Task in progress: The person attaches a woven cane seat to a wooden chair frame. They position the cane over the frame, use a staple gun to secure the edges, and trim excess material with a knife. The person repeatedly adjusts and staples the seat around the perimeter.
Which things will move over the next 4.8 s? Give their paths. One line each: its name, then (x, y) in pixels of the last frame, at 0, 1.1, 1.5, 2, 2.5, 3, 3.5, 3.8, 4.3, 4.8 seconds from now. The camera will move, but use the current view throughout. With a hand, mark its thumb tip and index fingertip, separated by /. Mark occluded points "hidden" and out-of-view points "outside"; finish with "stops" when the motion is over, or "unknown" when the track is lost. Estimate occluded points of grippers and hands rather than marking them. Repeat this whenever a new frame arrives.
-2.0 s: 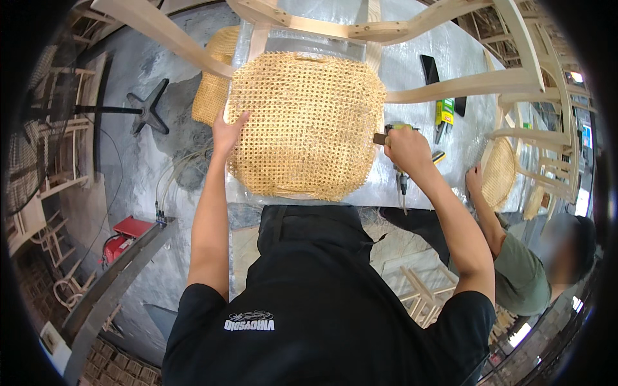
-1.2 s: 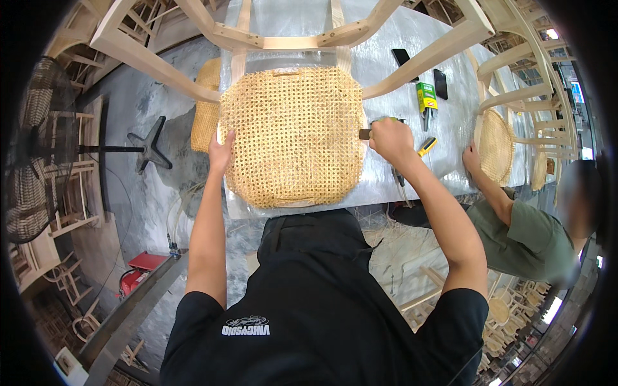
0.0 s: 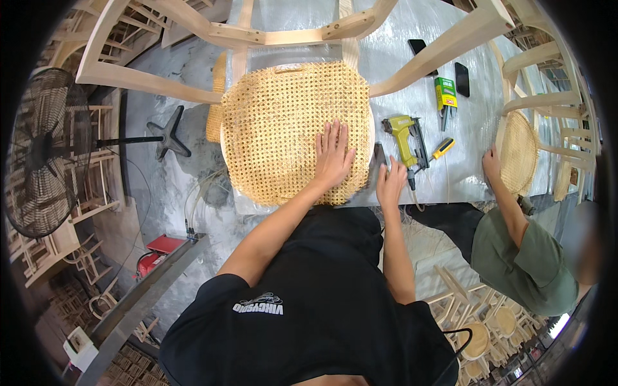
wooden-handled chisel: (381, 159) hidden hidden hidden hidden (382, 172) stops
left hand: (354, 149)/(345, 122) (356, 147)/(351, 122) (360, 152)/(358, 128) (371, 158)/(364, 129) (372, 158)/(362, 129) (375, 158)/(364, 129) (376, 163)/(364, 130) (378, 163)/(365, 130) (377, 158)/(366, 131) (377, 154)/(367, 131)
right hand: (382, 164)/(391, 153) (365, 127)/(374, 132) (366, 128)/(373, 133) (367, 127)/(374, 132) (366, 126)/(374, 132) (368, 127)/(383, 129) (365, 128)/(380, 128) stops

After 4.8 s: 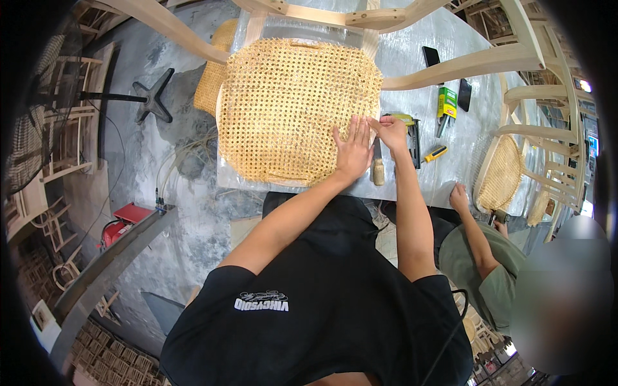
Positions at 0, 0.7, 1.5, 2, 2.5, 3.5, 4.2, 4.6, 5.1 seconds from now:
wooden-handled chisel: (378, 162) (389, 147) (384, 127) (370, 121) (371, 113) (375, 119) (375, 105) (373, 100) (376, 135)
left hand: (372, 146)/(366, 122) (374, 146)/(367, 122) (374, 147)/(368, 122) (373, 149)/(366, 121) (231, 99)/(228, 103) (234, 95)/(230, 100) (232, 103)/(230, 106) (231, 103)/(229, 107) (234, 97)/(229, 103)
right hand: (368, 118)/(375, 120) (386, 154)/(397, 152) (400, 140)/(402, 129) (394, 134)/(395, 132) (392, 133)/(391, 134) (382, 128)/(393, 127) (384, 127)/(392, 130) (385, 122)/(388, 123) (381, 141)/(391, 145)

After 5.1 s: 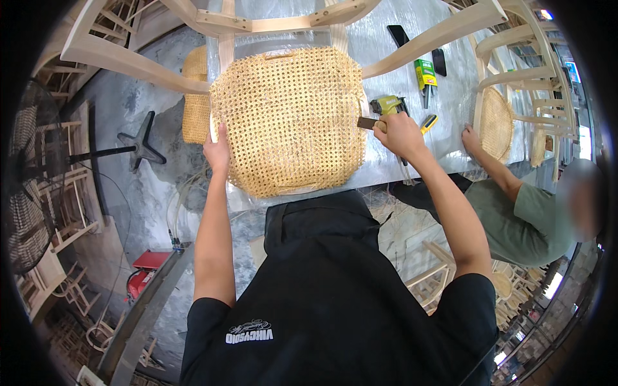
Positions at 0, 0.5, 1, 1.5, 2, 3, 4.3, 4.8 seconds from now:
wooden-handled chisel: (372, 124) (361, 122) (363, 113) (363, 117) (364, 120) (376, 126) (373, 128) (368, 101)
right hand: (375, 128)/(385, 129) (371, 124)/(376, 124) (371, 128)/(371, 126) (370, 125)/(374, 125) (372, 128)/(376, 126) (379, 130)/(388, 130) (376, 133)/(385, 132) (379, 105)/(383, 106)

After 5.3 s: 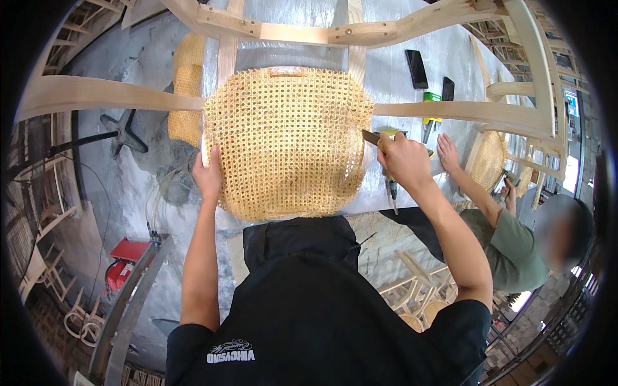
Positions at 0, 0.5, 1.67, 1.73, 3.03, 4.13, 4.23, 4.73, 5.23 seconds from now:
wooden-handled chisel: (375, 139) (369, 142) (363, 177) (363, 176) (362, 196) stops
yellow-green pneumatic staple gun: (389, 174) (389, 174) (389, 174) (389, 174) (406, 151) (385, 148) (386, 152) (384, 155) (378, 166)
right hand: (383, 148)/(390, 147) (379, 159)/(383, 158) (367, 184)/(370, 187) (365, 183)/(365, 187) (394, 150)/(402, 144) (395, 149)/(372, 134) (396, 152)/(372, 137) (393, 159)/(371, 141) (390, 168)/(369, 150)

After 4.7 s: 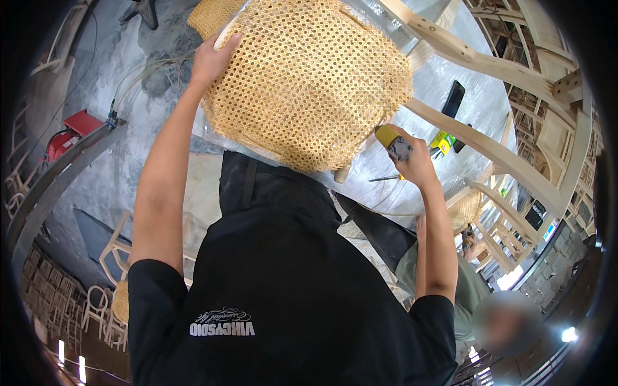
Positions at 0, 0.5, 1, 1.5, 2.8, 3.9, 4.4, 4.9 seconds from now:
wooden-handled chisel: (342, 174) (342, 174) (342, 174) (342, 174) (342, 174) (328, 183) (262, 74) (265, 57)
yellow-green pneumatic staple gun: (395, 144) (384, 149) (375, 157) (383, 174) (390, 157) stops
left hand: (242, 36)/(230, 34) (241, 35)/(229, 30) (241, 34)/(230, 33) (237, 34)/(226, 34) (239, 41)/(229, 30) (242, 45)/(226, 49) (236, 45)/(220, 50) (232, 46)/(222, 51)
right hand: (397, 154)/(388, 126) (389, 160)/(381, 132) (376, 163)/(375, 139) (373, 177)/(382, 154) (373, 153)/(386, 138) (308, 182)/(319, 185) (257, 90)/(272, 83) (263, 73)/(273, 57)

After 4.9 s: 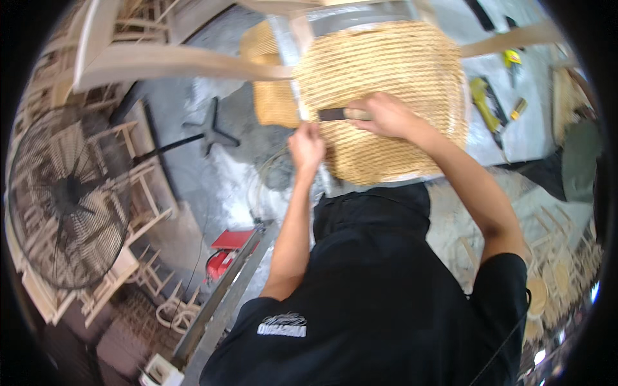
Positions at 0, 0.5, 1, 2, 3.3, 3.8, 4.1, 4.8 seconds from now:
wooden-handled chisel: (344, 114) (389, 141) (361, 124) (336, 118) (324, 123) (329, 133) (319, 132) (325, 122)
left hand: (314, 123)/(311, 131) (310, 122)/(309, 128) (316, 121)/(312, 126) (311, 125)/(307, 134) (297, 97)/(320, 90) (298, 105)/(322, 96) stops
right hand: (354, 124)/(348, 109) (391, 156)/(392, 139) (372, 137)/(372, 120) (351, 130)/(347, 115) (338, 134)/(345, 130) (348, 141)/(353, 137) (334, 147)/(334, 146) (336, 129)/(346, 122)

